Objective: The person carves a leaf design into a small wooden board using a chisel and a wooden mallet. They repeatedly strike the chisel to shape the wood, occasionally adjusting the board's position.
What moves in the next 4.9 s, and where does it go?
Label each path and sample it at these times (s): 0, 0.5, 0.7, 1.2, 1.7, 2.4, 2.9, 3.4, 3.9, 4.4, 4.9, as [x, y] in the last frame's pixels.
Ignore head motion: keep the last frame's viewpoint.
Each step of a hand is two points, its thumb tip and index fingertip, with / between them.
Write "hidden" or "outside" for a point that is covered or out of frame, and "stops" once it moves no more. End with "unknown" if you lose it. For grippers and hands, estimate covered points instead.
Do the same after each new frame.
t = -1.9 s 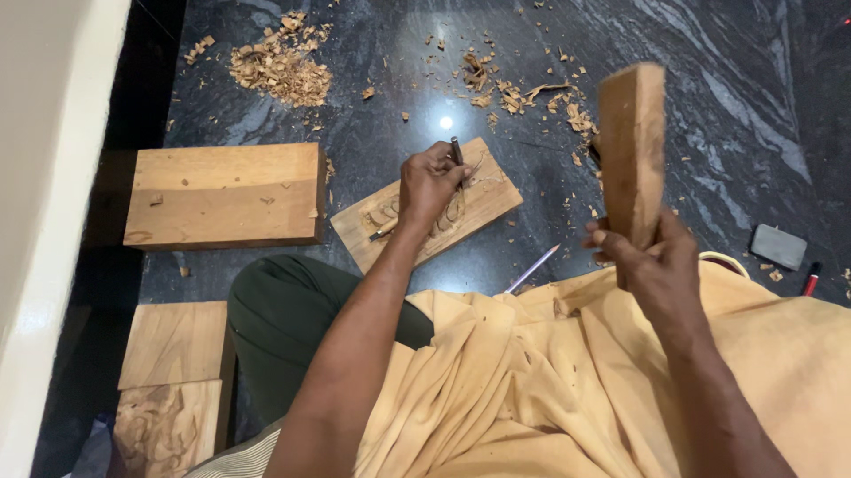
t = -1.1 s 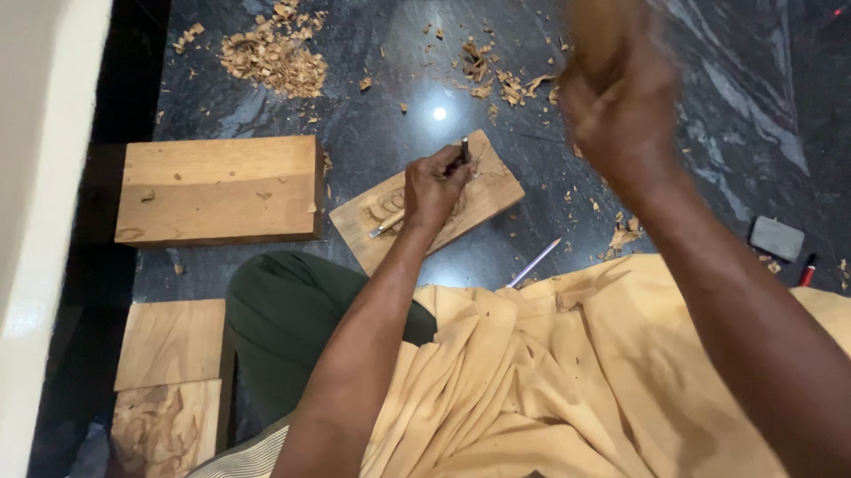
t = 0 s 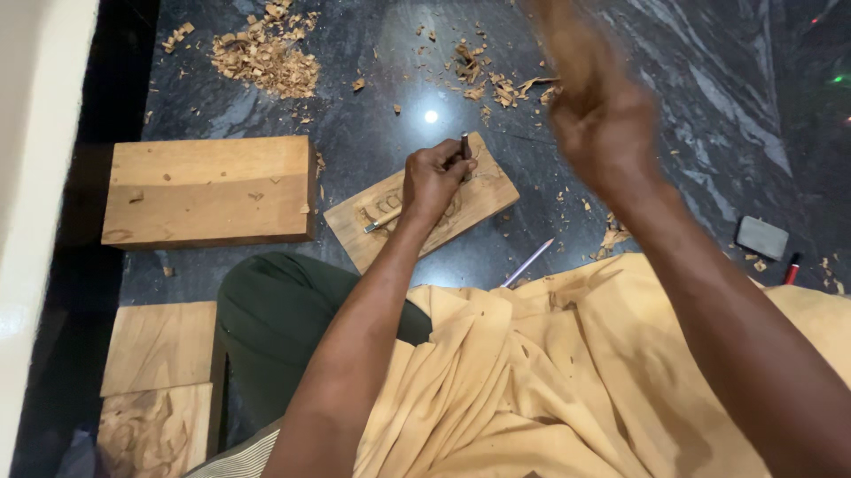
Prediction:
wooden block mallet: [574, 53] [662, 62] [712, 48] [679, 33] [637, 82] [716, 44] [694, 90] [725, 113] [540, 129] [721, 114] [756, 78]
small dark metal chisel: [465, 151] [466, 144] [475, 147] [481, 152] [470, 141] [487, 148] [479, 136] [494, 149] [505, 154] stops
left hand: [471, 163]/[466, 159] [475, 154]/[475, 151] [483, 156]/[483, 158] [488, 160]/[486, 161] [480, 149]/[481, 145] [493, 158]/[493, 156] [487, 147]/[491, 143] [499, 156]/[502, 153] [501, 163]/[506, 158] stops
right hand: [567, 95]/[585, 36] [622, 127]/[661, 70] [655, 109]/[697, 65] [630, 78]/[668, 64] [605, 149]/[641, 109] [649, 87]/[693, 48] [638, 170]/[673, 149] [650, 188]/[681, 173] [601, 143]/[597, 119] [659, 183]/[692, 164] [682, 114]/[732, 80]

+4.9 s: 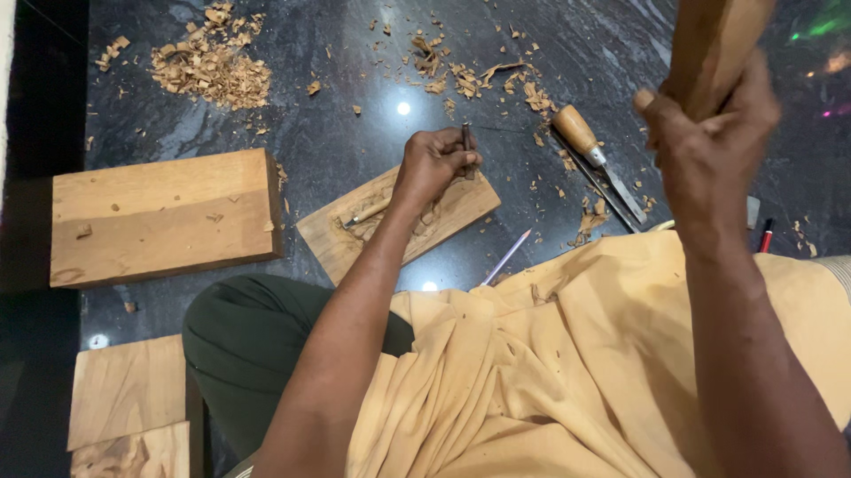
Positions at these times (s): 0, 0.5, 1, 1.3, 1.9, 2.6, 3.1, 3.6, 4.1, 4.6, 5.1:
wooden block mallet: [715, 53] [525, 133] [669, 127] [707, 88] [629, 101] [541, 103] [544, 201] [519, 180] [515, 129] [500, 204] [461, 158]
small dark metal chisel: [468, 146] [483, 153] [472, 152] [480, 154] [454, 141] [487, 157] [354, 144] [367, 156] [376, 128] [385, 100] [360, 141]
small wooden board with leaf carving: [398, 215] [398, 215] [398, 215] [398, 215] [398, 215] [398, 215] [398, 215] [399, 201] [430, 203] [429, 206] [391, 206]
left hand: [471, 154]/[475, 149] [479, 165]/[484, 162] [476, 158]/[481, 152] [482, 159]/[487, 159] [464, 146]/[469, 136] [482, 163]/[486, 166] [357, 147]/[364, 151] [362, 162]/[361, 158] [383, 199]/[378, 196] [381, 110]/[381, 108] [312, 150]/[317, 154]
right hand: [644, 96]/[691, 56] [574, 177]/[571, 121] [623, 196]/[652, 174] [641, 166]/[678, 138] [601, 178]/[636, 141] [571, 165]/[584, 109] [516, 237]/[508, 235] [490, 220]/[488, 211] [494, 160]/[488, 147] [465, 251]/[478, 236] [446, 214]/[464, 194]

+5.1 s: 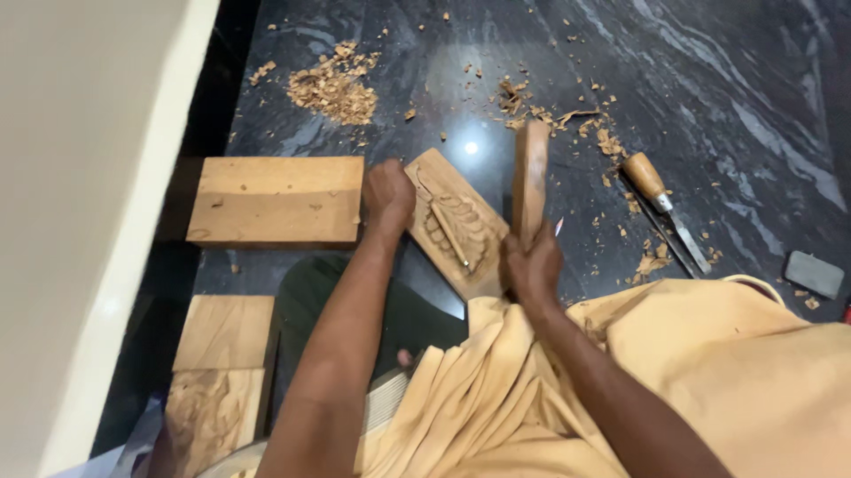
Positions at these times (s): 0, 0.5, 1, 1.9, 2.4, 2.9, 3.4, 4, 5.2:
wooden block mallet: [529, 189] [597, 136] [646, 183] [649, 119] [546, 134] [592, 139] [564, 110] [536, 120] [593, 128]
small dark metal chisel: [441, 165] [413, 201] [462, 200] [466, 209] [472, 214] [448, 211] [448, 212] [457, 216] [449, 208]
small wooden board with leaf carving: [459, 226] [513, 235] stops
left hand: [398, 169]/[401, 173] [419, 206]/[420, 202] [468, 205]/[468, 202] [472, 215]/[473, 214] [477, 223]/[478, 219] [454, 216]/[454, 210] [454, 215]/[456, 213] [460, 223]/[462, 215] [454, 214]/[455, 213]
right hand: [509, 238]/[529, 221] [578, 191]/[604, 170] [607, 232]/[611, 216] [597, 156]/[629, 127] [553, 199]/[567, 156] [571, 209]/[597, 173] [539, 155]/[561, 119] [535, 184]/[543, 135] [569, 197]/[596, 168]

